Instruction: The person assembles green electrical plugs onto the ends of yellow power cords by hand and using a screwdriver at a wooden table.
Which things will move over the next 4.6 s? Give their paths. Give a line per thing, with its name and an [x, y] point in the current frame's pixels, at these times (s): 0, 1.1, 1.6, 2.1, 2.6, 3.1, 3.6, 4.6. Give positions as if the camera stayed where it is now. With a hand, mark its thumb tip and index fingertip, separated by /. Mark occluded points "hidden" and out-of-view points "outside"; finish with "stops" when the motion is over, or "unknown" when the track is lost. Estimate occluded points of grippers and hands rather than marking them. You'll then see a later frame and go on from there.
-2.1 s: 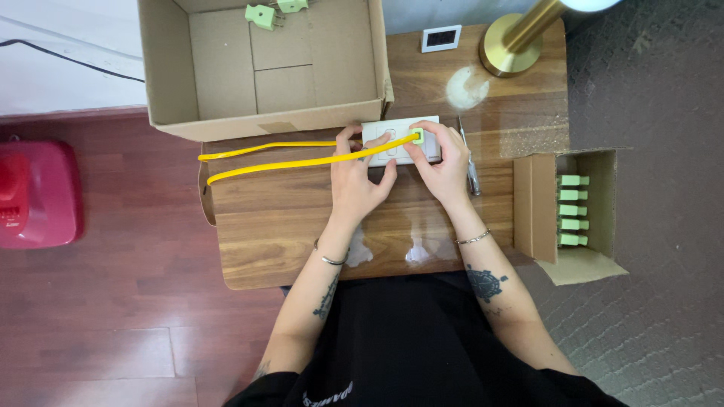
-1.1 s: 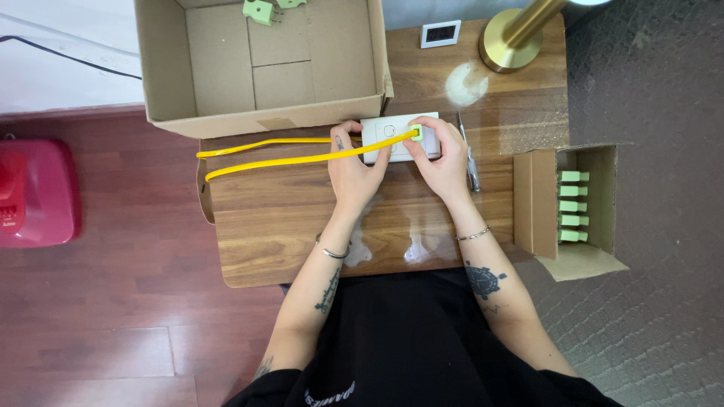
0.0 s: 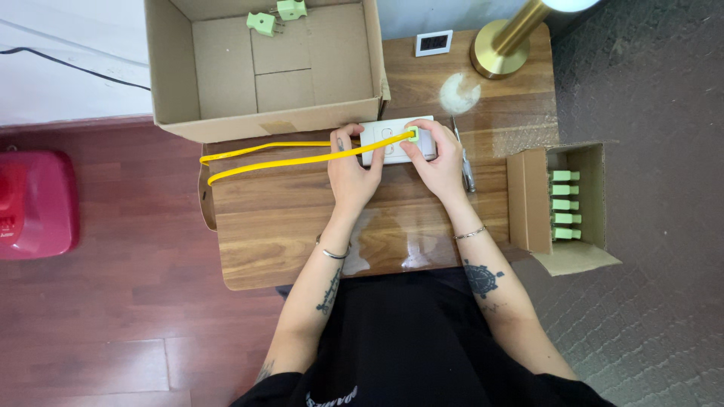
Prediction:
left hand: [381, 149]/[361, 130] [398, 160]/[377, 127] stops

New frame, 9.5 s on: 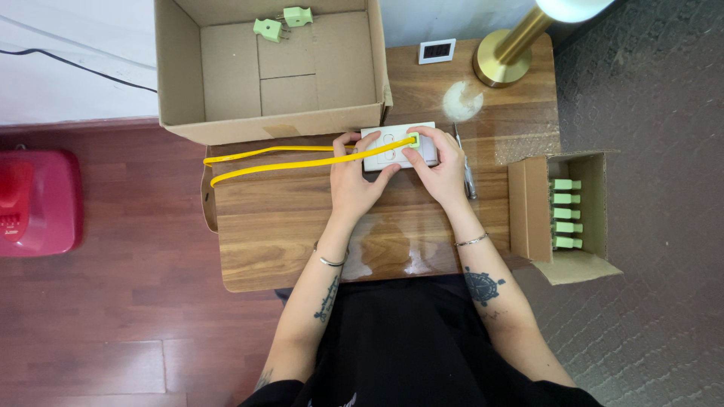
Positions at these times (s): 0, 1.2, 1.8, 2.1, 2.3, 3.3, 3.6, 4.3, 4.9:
right hand: [403, 149]/[411, 132] [510, 363]/[488, 361] [638, 333]/[634, 326] [421, 146]/[424, 128] [409, 153]/[415, 128] stops

